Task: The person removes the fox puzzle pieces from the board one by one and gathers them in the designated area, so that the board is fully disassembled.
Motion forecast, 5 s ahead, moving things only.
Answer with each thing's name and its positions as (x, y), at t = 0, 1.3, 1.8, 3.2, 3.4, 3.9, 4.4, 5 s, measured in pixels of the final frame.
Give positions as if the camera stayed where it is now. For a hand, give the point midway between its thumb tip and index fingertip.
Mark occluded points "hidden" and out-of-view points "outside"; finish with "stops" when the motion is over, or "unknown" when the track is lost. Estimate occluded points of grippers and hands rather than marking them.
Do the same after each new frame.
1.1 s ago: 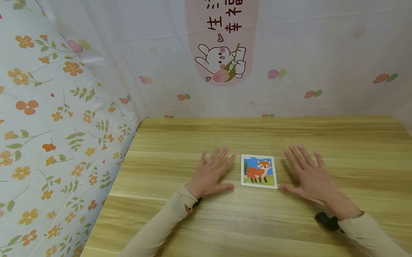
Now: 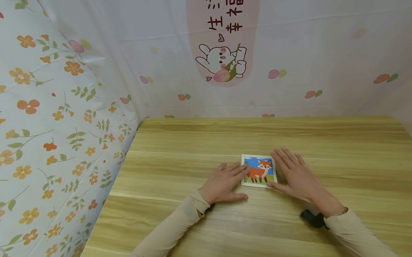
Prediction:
right hand: (273, 169) (265, 163) (262, 165) (255, 163) stops

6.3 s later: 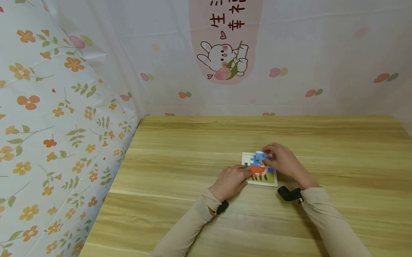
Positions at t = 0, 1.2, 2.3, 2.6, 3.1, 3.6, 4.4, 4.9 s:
puzzle piece with sky and green tree: (260, 157) (280, 155) (279, 160) stops
right hand: (266, 157) (285, 156) (285, 160) (285, 160) (284, 159) (287, 155) (267, 162) (266, 163)

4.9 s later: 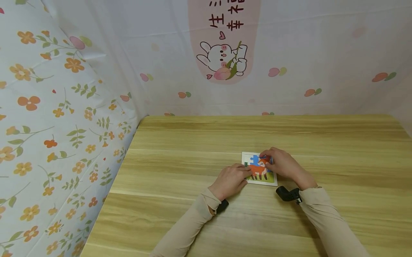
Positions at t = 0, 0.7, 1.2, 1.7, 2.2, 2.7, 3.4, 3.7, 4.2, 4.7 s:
puzzle piece with sky and fox ear: (257, 159) (257, 159) (257, 159) (257, 158) (257, 158) (257, 158) (260, 156) (265, 156) (277, 155) (287, 156)
right hand: (266, 162) (266, 161) (266, 161) (266, 160) (266, 160) (265, 159) (269, 157) (274, 156) (286, 156) (295, 156)

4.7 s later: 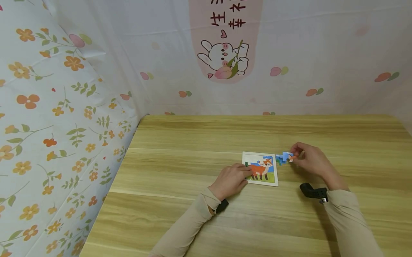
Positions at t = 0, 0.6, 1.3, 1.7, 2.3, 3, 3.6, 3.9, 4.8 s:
right hand: (296, 157) (304, 159) (302, 157) (304, 158) (301, 159) (301, 160) (305, 155) (302, 152) (273, 163)

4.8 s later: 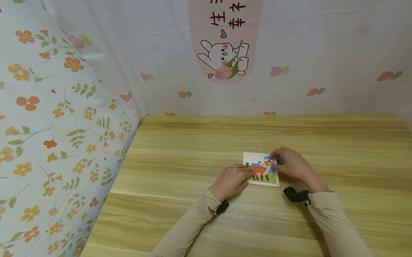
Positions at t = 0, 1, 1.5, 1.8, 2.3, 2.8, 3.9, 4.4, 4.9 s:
puzzle piece with fox face: (268, 161) (268, 161) (269, 161) (269, 160) (270, 160) (275, 160) (294, 159) (300, 159) (305, 160)
right hand: (274, 163) (274, 163) (274, 161) (274, 161) (275, 160) (282, 160) (300, 159) (305, 160) (311, 160)

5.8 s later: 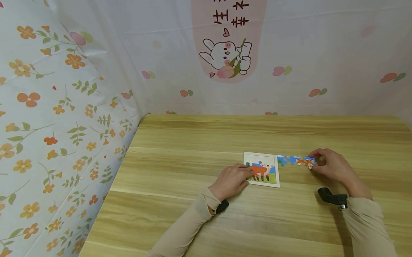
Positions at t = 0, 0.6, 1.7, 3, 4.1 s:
right hand: (315, 163) (314, 163) (314, 163) (276, 162) (258, 168)

